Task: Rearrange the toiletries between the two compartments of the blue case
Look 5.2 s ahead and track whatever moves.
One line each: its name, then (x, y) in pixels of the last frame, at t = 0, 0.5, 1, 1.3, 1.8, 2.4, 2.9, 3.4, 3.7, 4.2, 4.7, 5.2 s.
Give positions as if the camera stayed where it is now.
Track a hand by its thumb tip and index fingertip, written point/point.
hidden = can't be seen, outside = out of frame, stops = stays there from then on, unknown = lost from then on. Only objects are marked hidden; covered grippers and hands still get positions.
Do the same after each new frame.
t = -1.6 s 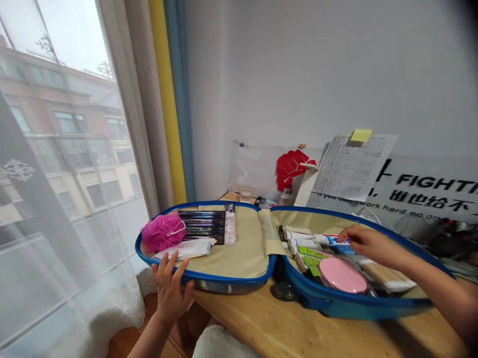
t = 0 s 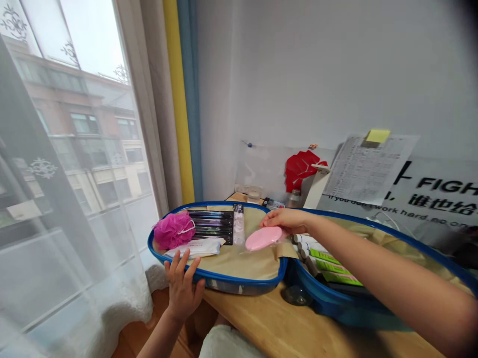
pink oval sponge in clear wrap: (264, 238) (232, 253) stops
slim green and pink packet: (324, 256) (324, 256) (324, 256) (324, 256) (328, 257) (304, 201) (238, 221) (234, 226) stops
slim green and pink packet: (334, 267) (334, 267) (334, 267) (334, 267) (334, 267) (334, 267) (334, 267) (334, 267) (334, 267) (334, 267) (331, 263) (323, 228)
right hand: (260, 222)/(260, 227) (235, 244)/(238, 243) (287, 222)/(291, 222) (325, 252)/(329, 251) (330, 259)/(337, 260) (297, 201)/(297, 203) (234, 218)/(236, 220) (232, 222)/(235, 221) (245, 212)/(248, 211) (309, 241)/(312, 242) (324, 265)/(326, 262) (311, 224)/(313, 223)

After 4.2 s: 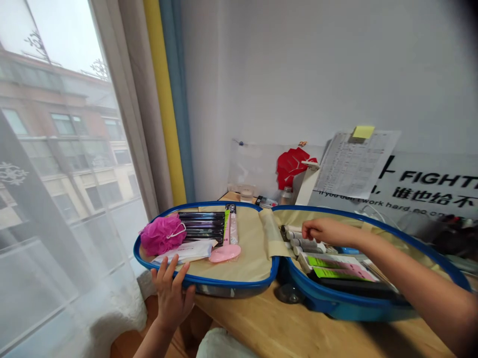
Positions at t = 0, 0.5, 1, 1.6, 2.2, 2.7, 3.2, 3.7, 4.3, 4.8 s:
slim green and pink packet: (329, 265) (320, 260) (312, 224) (240, 216) (232, 224) stops
slim green and pink packet: (341, 274) (341, 274) (341, 274) (341, 274) (341, 274) (341, 274) (341, 274) (341, 274) (326, 274) (326, 274)
right hand: (300, 238)/(304, 238) (316, 261)/(318, 257) (302, 221)/(304, 219) (237, 203)/(239, 205) (229, 214)/(232, 214) (230, 210)/(233, 209) (279, 212)/(281, 214) (333, 279)/(324, 266) (327, 275)/(327, 269) (325, 273)/(330, 270)

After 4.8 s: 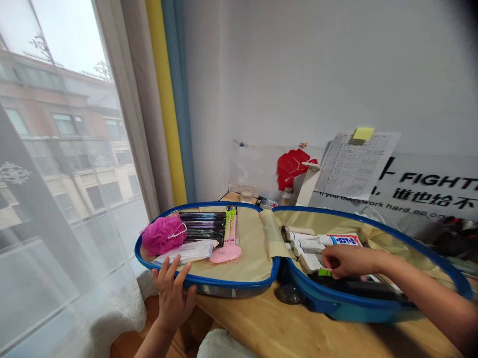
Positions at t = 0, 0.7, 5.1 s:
slim green and pink packet: (328, 273) (271, 209) (236, 223)
red, white and blue toothpaste tube: (341, 240) hidden (328, 239)
right hand: (325, 274)/(330, 271) (271, 198)/(271, 202) (319, 231)/(321, 230)

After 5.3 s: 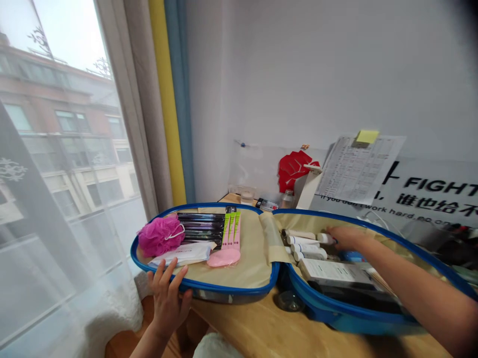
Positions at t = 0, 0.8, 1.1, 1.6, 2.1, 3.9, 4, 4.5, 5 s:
red, white and blue toothpaste tube: (327, 239) (190, 234) (186, 240) (179, 249) (196, 248) stops
cream-colored tube: (300, 235) (300, 235) (300, 235) (300, 235) (300, 235) hidden (290, 204) (189, 246) (184, 249)
right hand: (322, 229)/(324, 228) (199, 238)/(202, 231) unknown

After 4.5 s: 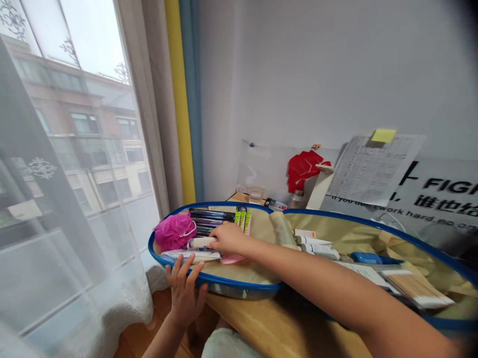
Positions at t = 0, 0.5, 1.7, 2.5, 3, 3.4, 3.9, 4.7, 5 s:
white squeeze tube: (314, 242) (314, 242) (312, 241) (288, 202) (203, 232) (205, 233) stops
small white tube with grey print: (320, 250) (320, 250) (320, 250) (320, 250) (320, 250) (320, 250) (318, 249) (315, 247) (310, 237)
right hand: (208, 245)/(212, 239) (203, 247)/(205, 239) (310, 242)/(311, 239) (278, 195)/(276, 191) (195, 232)/(198, 227) (198, 230)/(201, 226) (220, 217)/(222, 215) (312, 248)/(314, 249) (312, 238)/(315, 236)

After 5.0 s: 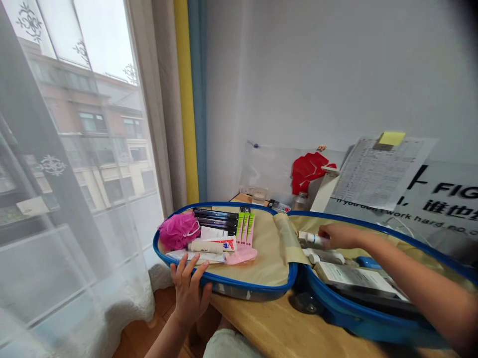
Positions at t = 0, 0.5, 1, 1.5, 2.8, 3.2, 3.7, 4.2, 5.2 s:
small white tube with grey print: (315, 240) (228, 217) (211, 226) (207, 229) (212, 230) stops
small white capped tube: (327, 258) (327, 258) (327, 258) (327, 258) (317, 254) (315, 244) (241, 207) (206, 222) (209, 224)
right hand: (317, 241)/(319, 239) (231, 222)/(233, 217) (213, 228)/(215, 223) (207, 230)/(209, 226) (312, 238)/(314, 239) (314, 245)/(317, 246) (243, 210)/(242, 205) (207, 224)/(209, 218) (296, 213)/(296, 212)

